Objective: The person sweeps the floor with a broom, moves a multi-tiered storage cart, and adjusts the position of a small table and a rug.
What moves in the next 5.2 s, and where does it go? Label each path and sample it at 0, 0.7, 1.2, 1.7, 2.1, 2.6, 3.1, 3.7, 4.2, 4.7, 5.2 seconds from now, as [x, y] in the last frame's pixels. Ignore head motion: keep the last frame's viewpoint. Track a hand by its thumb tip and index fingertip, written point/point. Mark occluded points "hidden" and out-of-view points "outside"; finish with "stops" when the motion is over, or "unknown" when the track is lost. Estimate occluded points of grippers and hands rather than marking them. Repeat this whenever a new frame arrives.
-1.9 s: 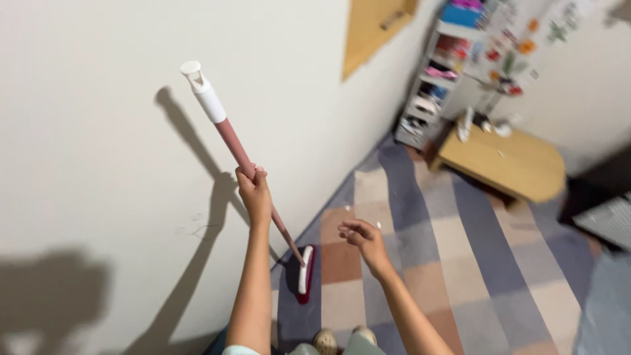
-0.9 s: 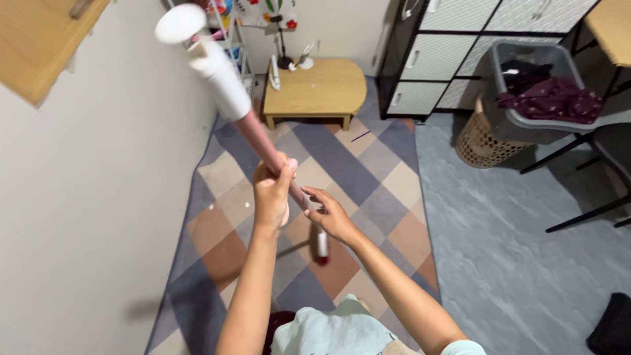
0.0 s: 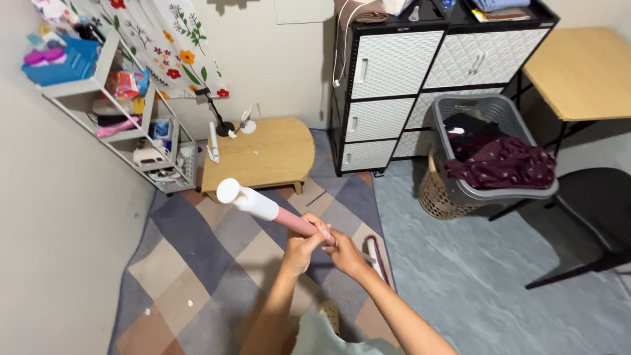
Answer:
pink-handled broom: [315, 233] [352, 206] [378, 235] [362, 256] [328, 234] [295, 238] [276, 212] [277, 216] [281, 214] [280, 197] [326, 149]
blue pencil: [315, 198] [315, 198] [315, 198] [315, 198] [315, 198] [315, 198] [315, 198] [315, 198] [318, 196] [324, 187] [351, 147]
left hand: [325, 232]/[320, 231] [361, 197]/[362, 199] [386, 220]/[381, 222] [372, 237]/[371, 239] [361, 243]/[342, 250] [318, 233]/[308, 237] [287, 209]/[285, 211] [286, 212]/[289, 217] [295, 211]/[297, 216] [292, 192]/[286, 194] [339, 148]/[334, 150]
right hand: [325, 249]/[320, 233] [355, 205]/[360, 203] [385, 230]/[371, 224] [379, 238]/[361, 230] [348, 234]/[339, 228] [311, 226]/[301, 220] [311, 202]/[309, 203] [318, 198]/[311, 196] [324, 206]/[323, 205] [327, 197]/[322, 193] [361, 166]/[349, 160]

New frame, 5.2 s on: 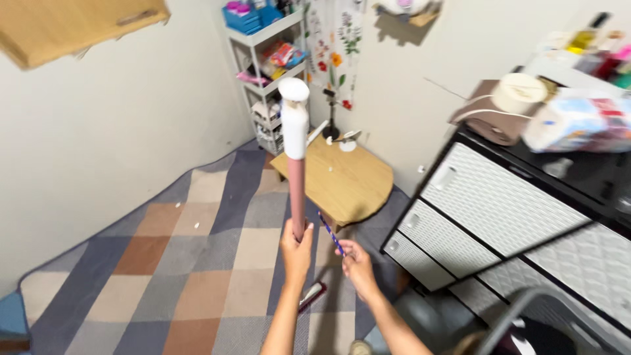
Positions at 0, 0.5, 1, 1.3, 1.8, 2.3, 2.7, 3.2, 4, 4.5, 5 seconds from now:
pink-handled broom: [298, 217] [357, 208] [413, 204] [422, 212] [349, 290] outside outside outside outside [256, 341] [249, 296]
blue pencil: [332, 235] [501, 211] [562, 155] [595, 193] [595, 193] hidden hidden hidden hidden hidden hidden
left hand: [310, 226]/[306, 224] [370, 217]/[365, 221] [428, 212]/[421, 217] [438, 215]/[428, 216] [369, 304]/[357, 305] outside outside outside outside outside outside/[220, 354]
right hand: [344, 257]/[340, 243] [476, 243]/[482, 231] [491, 192]/[535, 173] [456, 220]/[456, 201] [346, 298]/[346, 271] outside/[291, 353] [329, 333]/[323, 314] outside/[292, 350] outside [273, 305]/[270, 301] [269, 278]/[262, 268]

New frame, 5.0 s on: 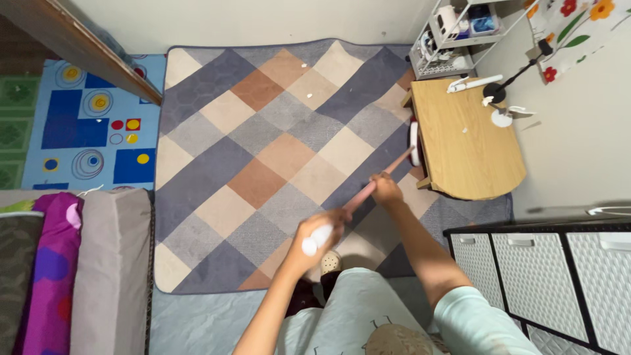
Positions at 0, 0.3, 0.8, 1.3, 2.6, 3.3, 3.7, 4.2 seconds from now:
pink-handled broom: [363, 194] [362, 181] [242, 199] [241, 188] [327, 103] [339, 78] [341, 41] [312, 22]
left hand: [340, 230]/[341, 228] [347, 207]/[344, 205] [226, 270]/[212, 266] [199, 257]/[191, 262] [349, 112]/[346, 110] [368, 97]/[366, 105] [377, 31]/[375, 32] [372, 5]/[365, 9]
right hand: [372, 188]/[371, 176] [359, 183]/[373, 167] [245, 181]/[253, 174] [259, 176]/[262, 162] [318, 112]/[312, 109] [328, 83]/[325, 79] [329, 57]/[326, 58] [296, 50]/[291, 47]

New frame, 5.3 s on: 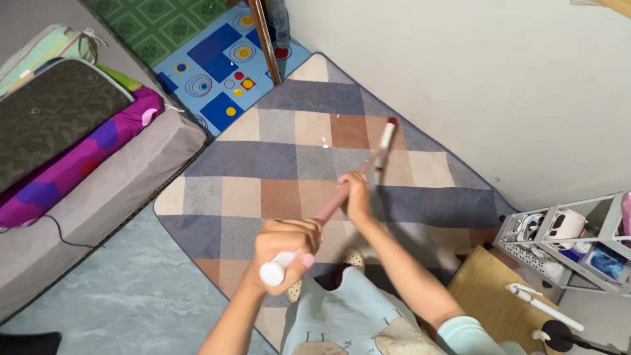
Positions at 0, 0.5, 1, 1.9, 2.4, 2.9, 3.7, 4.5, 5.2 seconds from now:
pink-handled broom: [338, 197] [342, 205] [273, 185] [300, 106] [302, 90] [250, 87] [185, 119] [149, 199] [56, 236]
left hand: [312, 256]/[296, 263] [317, 236]/[306, 239] [238, 264]/[231, 263] [308, 111]/[293, 118] [281, 88]/[280, 97] [261, 97]/[244, 106] [144, 121]/[136, 128] [13, 218]/[20, 229] outside
right hand: [343, 187]/[341, 183] [347, 198]/[353, 199] [281, 163]/[280, 164] [298, 113]/[298, 111] [309, 100]/[308, 94] [253, 94]/[252, 92] [207, 119]/[210, 120] [203, 193]/[205, 192] [139, 231]/[142, 228]

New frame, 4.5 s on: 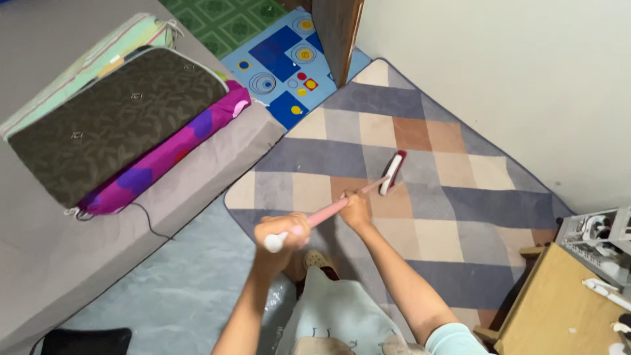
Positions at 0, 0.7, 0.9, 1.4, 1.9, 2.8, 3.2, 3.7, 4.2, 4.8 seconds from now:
pink-handled broom: [335, 207] [256, 244] [230, 222] [220, 159] [249, 137] [155, 59] [158, 78] [130, 59] [209, 187] [244, 282]
left hand: [304, 227]/[296, 238] [160, 250]/[154, 267] [127, 214]/[116, 232] [170, 217]/[154, 207] [169, 117]/[160, 125] [35, 20]/[26, 22] [63, 49]/[51, 47] [8, 55]/outside [78, 141]/[80, 156] [160, 264]/[149, 272]
right hand: [342, 201]/[343, 200] [288, 239]/[290, 235] [269, 217]/[271, 218] [246, 147]/[243, 152] [285, 149]/[289, 149] [208, 87]/[212, 86] [205, 99]/[209, 101] [186, 75]/[191, 77] [265, 203]/[267, 198] [267, 284]/[284, 280]

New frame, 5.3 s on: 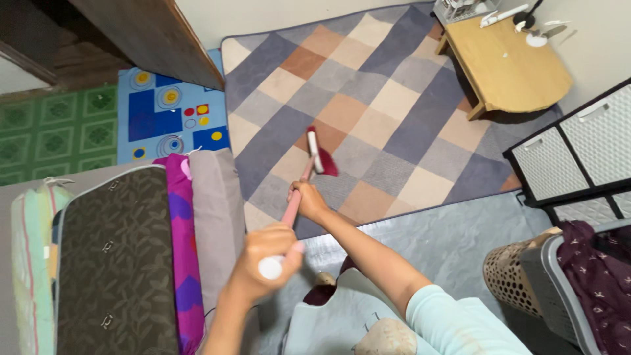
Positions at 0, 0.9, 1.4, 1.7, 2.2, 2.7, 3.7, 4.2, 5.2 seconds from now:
pink-handled broom: [295, 200] [494, 182] [504, 185] [466, 187] [419, 198] [475, 184] [312, 209] [397, 156] [262, 124]
left hand: [299, 246]/[287, 258] [510, 194]/[501, 204] [537, 201]/[529, 207] [515, 207]/[506, 216] [547, 272]/[538, 275] [476, 187]/[481, 191] [379, 283]/[365, 290] [393, 170]/[394, 174] [296, 131]/[282, 140]
right hand: [290, 197]/[293, 194] [478, 185]/[478, 183] [481, 191]/[483, 181] [438, 190]/[441, 188] [370, 196]/[371, 191] [462, 185]/[464, 182] [298, 198]/[295, 189] [401, 152]/[399, 146] [260, 132]/[258, 131]

